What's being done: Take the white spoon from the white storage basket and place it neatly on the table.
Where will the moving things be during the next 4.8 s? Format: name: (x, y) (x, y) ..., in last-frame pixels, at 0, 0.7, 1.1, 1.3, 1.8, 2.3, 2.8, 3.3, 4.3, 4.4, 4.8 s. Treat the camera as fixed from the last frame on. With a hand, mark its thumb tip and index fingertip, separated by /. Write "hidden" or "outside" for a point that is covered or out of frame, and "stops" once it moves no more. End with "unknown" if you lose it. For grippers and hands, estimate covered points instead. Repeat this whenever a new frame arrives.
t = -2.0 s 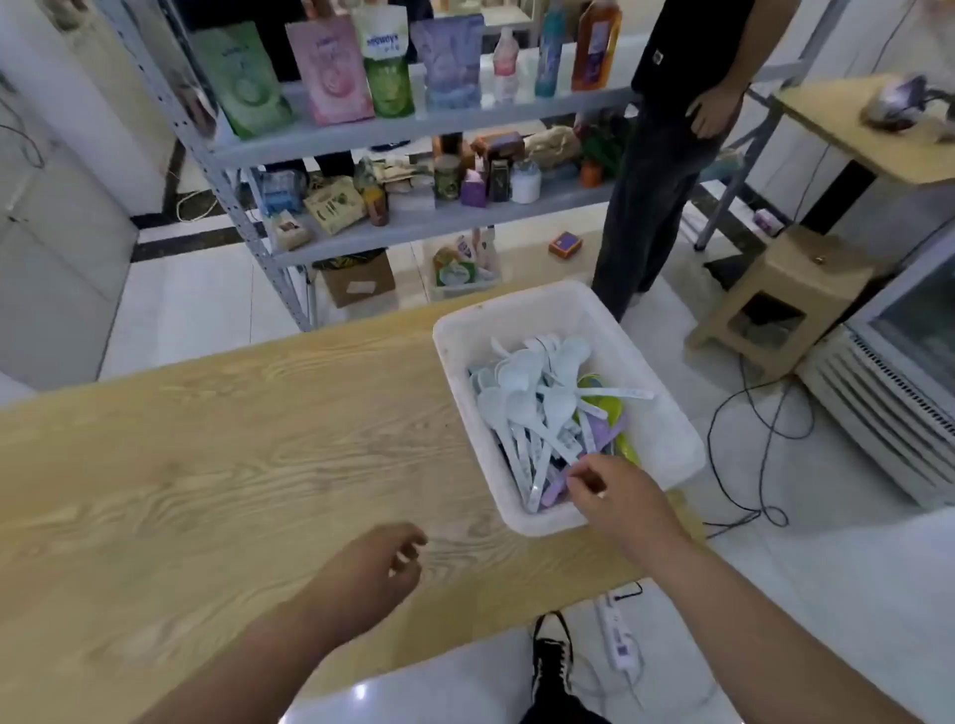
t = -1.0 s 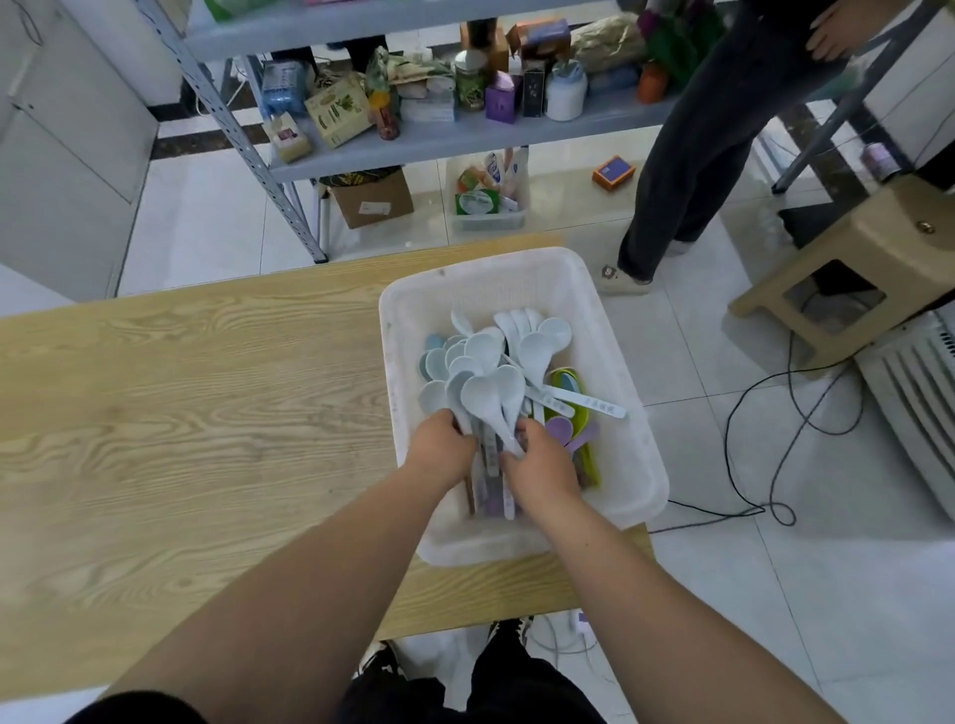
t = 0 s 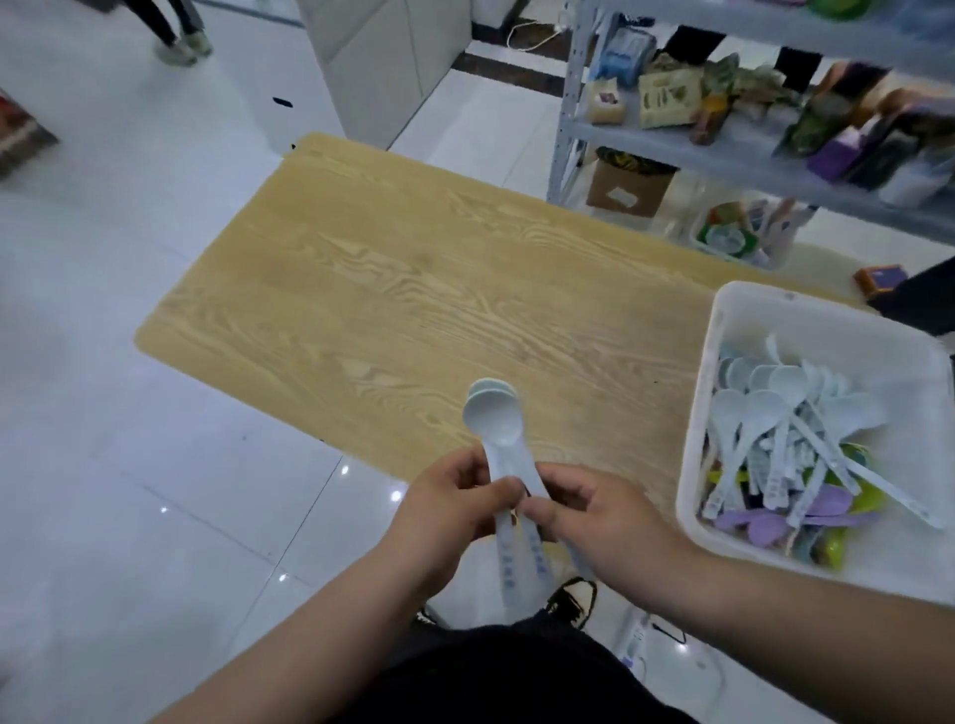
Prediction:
bunch of white plastic spoons: (509, 478) (265, 377) (258, 316) (254, 314) (254, 278) (251, 280) (249, 274) stops
left hand: (512, 489)/(516, 475) (259, 390)/(266, 379) (252, 327)/(258, 324) (248, 321)/(254, 318) (229, 280)/(234, 280) (220, 275)/(234, 255) (214, 268)/(235, 256) (256, 317)/(269, 310) (590, 501)/(617, 502) (632, 491)/(662, 494) (713, 479)/(742, 469)
right hand: (523, 499)/(504, 470) (260, 387)/(250, 376) (247, 323)/(243, 310) (246, 321)/(245, 310) (248, 285)/(252, 276) (251, 286)/(259, 276) (234, 292)/(256, 279) (297, 402)/(300, 386) (692, 693)/(701, 673) (703, 692)/(710, 672) (857, 616)/(862, 598)

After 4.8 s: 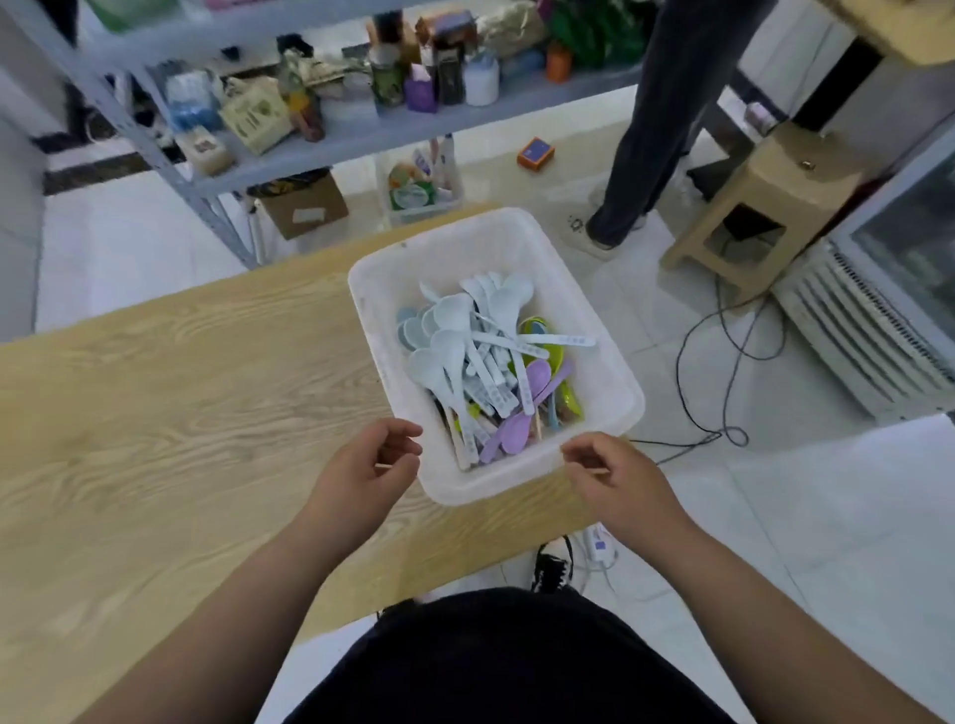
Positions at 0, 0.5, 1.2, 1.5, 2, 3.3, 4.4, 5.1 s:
white plastic spoon: hidden (440, 374) (441, 367) (448, 358) (433, 352) outside outside outside
pair of white plastic spoons: hidden (472, 345) (474, 337) (476, 337) (476, 343) outside outside outside
left hand: (409, 458)/(419, 434) (471, 426)/(458, 403) (446, 393)/(424, 375) (454, 382)/(435, 377) (455, 368)/(454, 357) outside outside outside
right hand: (569, 467)/(559, 454) (508, 355)/(503, 336) (486, 366)/(487, 344) (498, 359)/(491, 344) (480, 381)/(477, 364) outside outside outside

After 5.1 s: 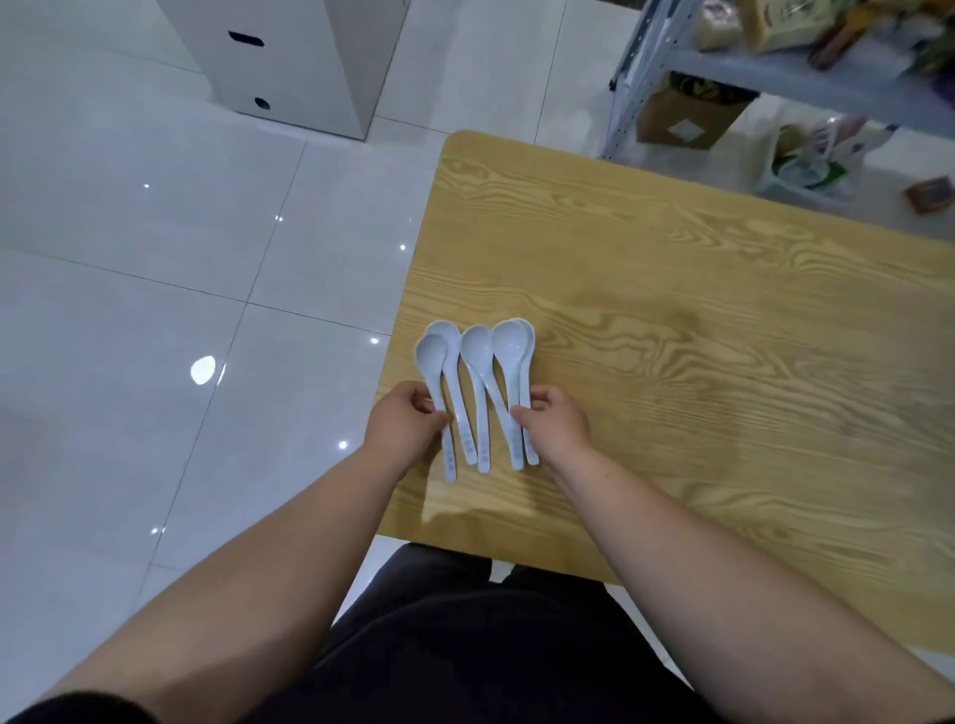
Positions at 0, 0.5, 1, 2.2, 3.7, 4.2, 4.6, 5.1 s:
left hand: (442, 415)/(435, 400) (443, 416)/(446, 401) (446, 412)/(455, 382) outside outside outside outside outside
right hand: (516, 406)/(522, 392) (504, 409)/(512, 383) (531, 426)/(541, 391) outside outside outside outside outside

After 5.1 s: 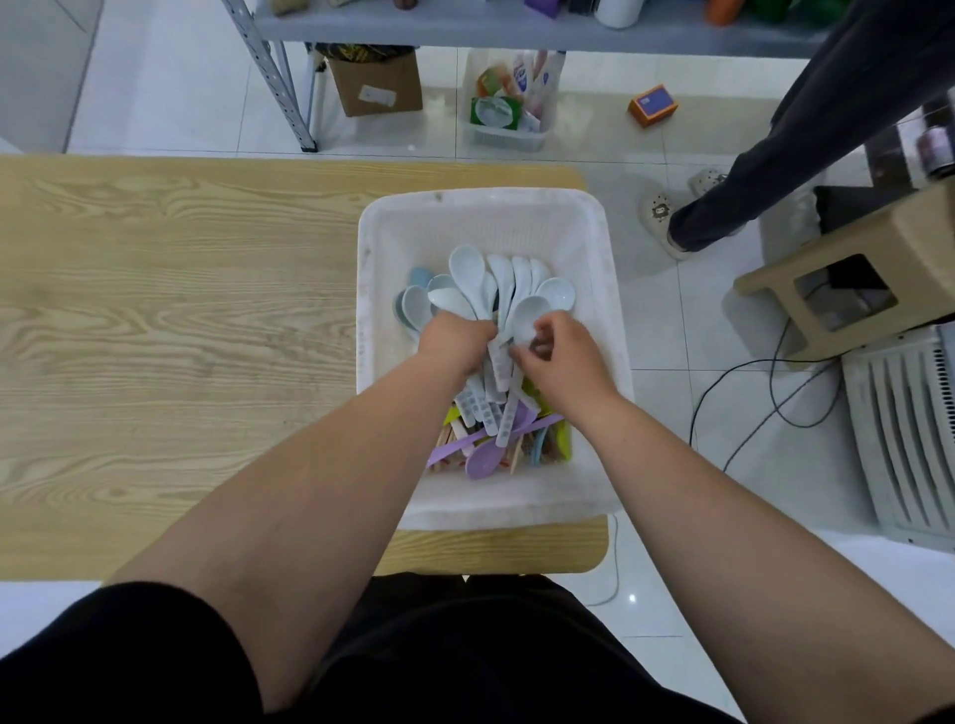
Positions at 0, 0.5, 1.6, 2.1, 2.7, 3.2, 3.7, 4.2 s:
white plastic spoon: (472, 321) (431, 347) outside outside outside outside outside outside
pair of white plastic spoons: (519, 355) (516, 351) (62, 644) outside outside outside outside outside
left hand: (494, 331)/(484, 330) (452, 359)/(460, 354) (53, 673)/(52, 644) outside outside outside outside outside
right hand: (511, 345)/(531, 324) (505, 323)/(512, 311) (79, 614)/(104, 576) outside outside outside outside outside

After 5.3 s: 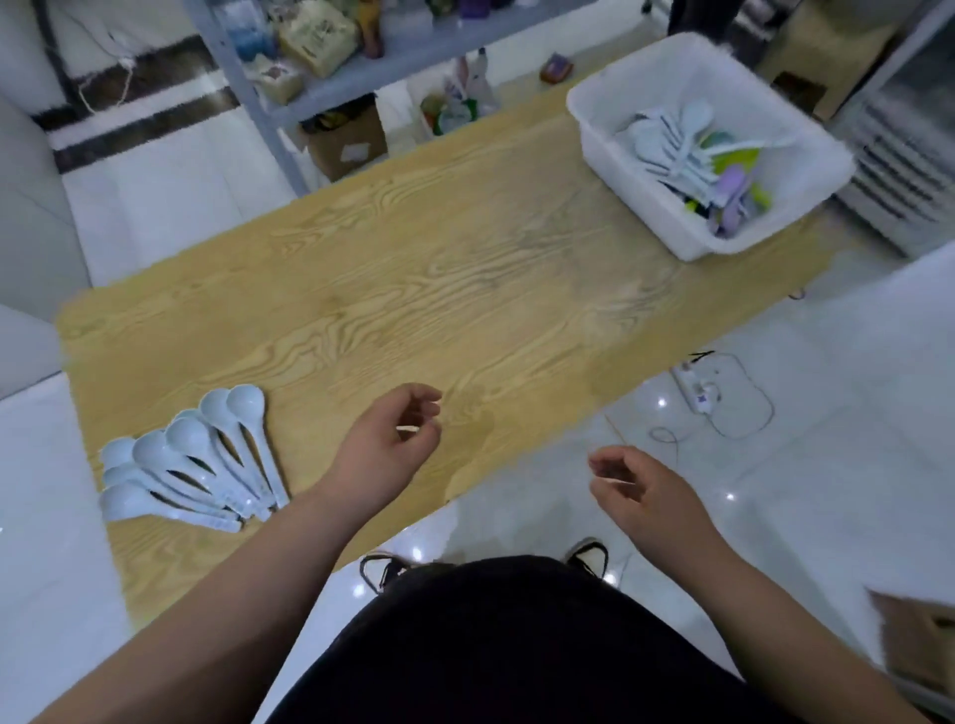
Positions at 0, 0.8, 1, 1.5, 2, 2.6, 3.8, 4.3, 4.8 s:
white plastic spoon: hidden (685, 134) (685, 134) (685, 134) (685, 134) (681, 128) (670, 137) (722, 114) (734, 155)
pair of white plastic spoons: hidden hidden hidden hidden (711, 116) (699, 123) (692, 118) (767, 104) (787, 147)
left hand: (432, 424)/(442, 401) (711, 322)/(729, 304) (750, 245)/(766, 228) (760, 201)/(767, 182) (729, 174)/(722, 166) (673, 155)/(666, 161) (687, 177)/(678, 167) (746, 144)/(731, 150) (761, 192)/(747, 186)
right hand: (591, 485)/(586, 465) (856, 303)/(851, 293) (854, 285)/(847, 274) (827, 160)/(822, 151) (742, 138)/(717, 132) (736, 145)/(715, 146) (700, 132)/(695, 121) (765, 133)/(758, 126) (774, 158)/(763, 156)

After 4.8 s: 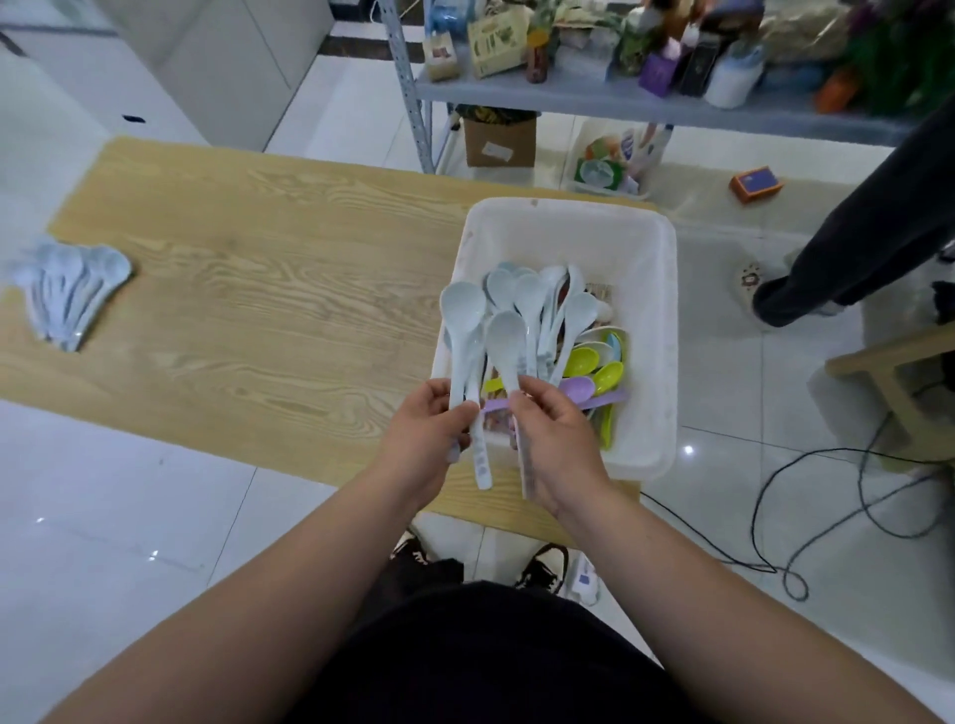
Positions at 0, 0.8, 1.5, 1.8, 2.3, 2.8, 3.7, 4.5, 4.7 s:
white plastic spoon: (458, 355) (65, 435) outside outside outside outside outside hidden hidden
pair of white plastic spoons: (507, 388) (147, 440) (96, 335) (103, 312) (121, 296) (103, 293) (107, 301) stops
left hand: (470, 411)/(469, 396) (101, 488)/(105, 474) (7, 383)/(11, 376) outside outside/(6, 303) (20, 320)/(24, 296) outside (177, 502)/(185, 499) (231, 527)/(240, 527)
right hand: (510, 391)/(506, 381) (129, 454)/(147, 435) (84, 344)/(92, 333) (92, 317)/(100, 307) (112, 298)/(122, 289) (90, 299)/(104, 286) (57, 323)/(77, 313) (229, 654)/(239, 639) (327, 648)/(330, 636)

